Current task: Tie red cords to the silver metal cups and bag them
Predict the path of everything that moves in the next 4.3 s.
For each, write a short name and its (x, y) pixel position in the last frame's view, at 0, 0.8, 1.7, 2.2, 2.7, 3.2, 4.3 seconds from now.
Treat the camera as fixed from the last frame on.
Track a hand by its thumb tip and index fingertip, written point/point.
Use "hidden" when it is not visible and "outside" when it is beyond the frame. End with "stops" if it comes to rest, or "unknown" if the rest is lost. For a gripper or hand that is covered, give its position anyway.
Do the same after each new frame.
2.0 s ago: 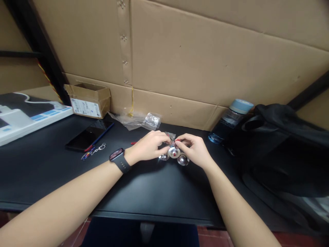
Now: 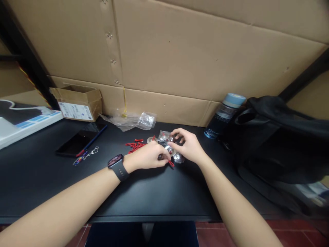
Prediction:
left hand: (165, 159)/(171, 162) (167, 163)/(173, 166) (169, 162)/(169, 163) (167, 159)/(167, 162) (167, 161)/(169, 165) (168, 162)/(167, 165) (160, 149)/(163, 150)
right hand: (171, 143)/(172, 137) (169, 152)/(167, 149) (169, 154)/(166, 150) (168, 153)/(165, 145) (167, 151)/(166, 147) (170, 149)/(167, 145) (183, 166)/(180, 149)

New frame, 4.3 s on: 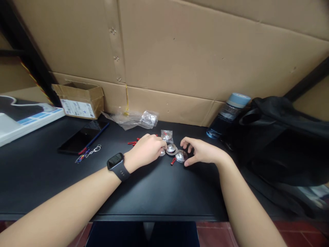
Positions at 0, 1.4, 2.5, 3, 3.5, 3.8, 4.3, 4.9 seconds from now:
silver metal cup: (161, 151) (171, 146) (167, 143) (172, 147) (172, 151) stops
red cord loop: hidden hidden (170, 141) (166, 150) hidden hidden hidden (157, 160)
left hand: (162, 149)/(165, 150) (171, 147)/(178, 144) (169, 145)/(168, 146) (159, 153)/(162, 154) (155, 160)/(161, 164) (162, 154)/(167, 152) (163, 156)/(168, 146) (151, 146)/(166, 139)
right hand: (186, 166)/(182, 149) (172, 138)/(176, 140) (169, 147)/(173, 144) (171, 154)/(171, 145) (173, 157)/(171, 150) (172, 157)/(170, 150) (172, 159)/(168, 149) (172, 159)/(167, 149)

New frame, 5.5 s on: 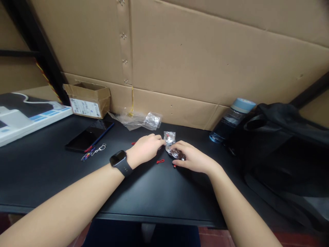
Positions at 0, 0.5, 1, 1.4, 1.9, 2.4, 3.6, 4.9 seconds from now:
silver metal cup: (175, 154) (175, 155) (170, 162) stops
silver metal cup: hidden (167, 142) (169, 149) (173, 150) (168, 141) (168, 146) (168, 151) (167, 151)
red cord loop: hidden hidden hidden hidden (177, 137) (173, 144) hidden hidden
left hand: (155, 147)/(165, 147) (163, 139)/(171, 140) (171, 140)/(177, 141) (173, 143)/(179, 147) (173, 143)/(177, 139) (172, 148)/(177, 138) (165, 145)/(175, 128) (163, 145)/(166, 141)
right hand: (174, 163)/(169, 152) (173, 161)/(168, 150) (172, 150)/(173, 142) (170, 156)/(175, 150) (175, 144)/(180, 138) (172, 148)/(178, 137) (173, 156)/(172, 151) (171, 162)/(169, 146)

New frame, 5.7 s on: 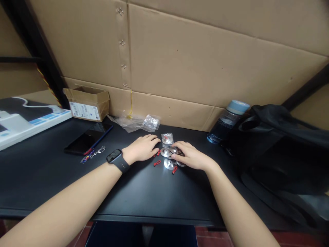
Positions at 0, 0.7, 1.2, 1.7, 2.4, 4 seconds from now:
right hand: (172, 156)/(171, 149) (173, 158)/(171, 150) (173, 159)/(170, 149) (173, 159)/(171, 147) (176, 149)/(175, 146) (167, 142)/(165, 141)

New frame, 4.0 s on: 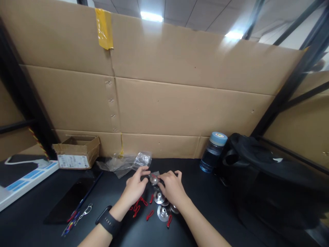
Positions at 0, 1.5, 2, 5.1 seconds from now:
silver cup with red cord: (155, 179) (164, 189) (163, 189) (163, 185)
small clear plastic bag: (155, 178) (166, 184) (167, 177) (143, 158)
right hand: (159, 182)/(157, 181) (170, 181)/(165, 181) (174, 175)/(172, 170) (147, 212)/(143, 209)

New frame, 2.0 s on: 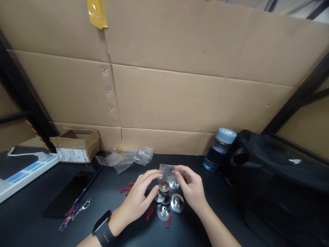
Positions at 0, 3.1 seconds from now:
small clear plastic bag: (169, 174) (143, 154)
left hand: (157, 187)/(163, 177) (145, 200)/(156, 183)
right hand: (176, 173)/(174, 168) (147, 208)/(143, 205)

